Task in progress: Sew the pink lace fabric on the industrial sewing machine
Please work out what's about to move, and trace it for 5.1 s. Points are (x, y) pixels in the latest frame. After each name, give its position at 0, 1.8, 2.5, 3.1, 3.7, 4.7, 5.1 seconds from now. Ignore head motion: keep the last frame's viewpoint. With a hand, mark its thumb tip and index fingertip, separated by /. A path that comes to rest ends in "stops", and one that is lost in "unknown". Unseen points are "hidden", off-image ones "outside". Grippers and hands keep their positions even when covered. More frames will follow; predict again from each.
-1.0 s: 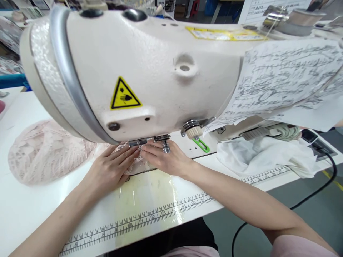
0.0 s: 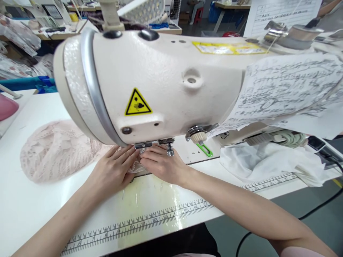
pink lace fabric: (137, 163) (147, 161) (139, 158) (132, 156) (133, 156) (135, 169) (135, 169)
left hand: (132, 166)/(141, 151) (137, 164)/(145, 156) (131, 160)/(138, 156) (132, 171)/(135, 170) (135, 174)/(135, 175) (135, 172)/(145, 153) (137, 171)/(144, 152)

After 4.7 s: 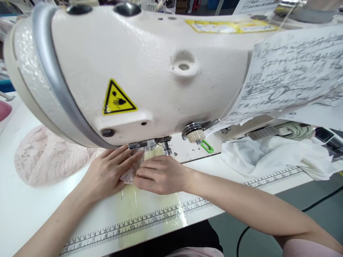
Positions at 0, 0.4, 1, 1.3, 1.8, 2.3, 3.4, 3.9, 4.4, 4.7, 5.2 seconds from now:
pink lace fabric: (132, 170) (133, 169) (135, 167) (136, 168) (137, 166) (139, 156) (135, 156) (138, 153) (103, 151) stops
left hand: (132, 173)/(142, 153) (134, 171)/(142, 151) (137, 170)/(143, 150) (138, 171)/(143, 151) (136, 169)/(143, 150) (132, 164)/(138, 158) (131, 160)/(135, 153) (132, 161)/(139, 149) (136, 161)/(141, 148) (133, 162)/(143, 152) (138, 163)/(139, 149)
right hand: (138, 176)/(141, 179) (139, 174)/(141, 176) (146, 163)/(146, 167) (148, 156)/(149, 162) (150, 150)/(149, 155) (145, 160)/(143, 165) (148, 152)/(144, 156) (151, 147)/(147, 152) unknown

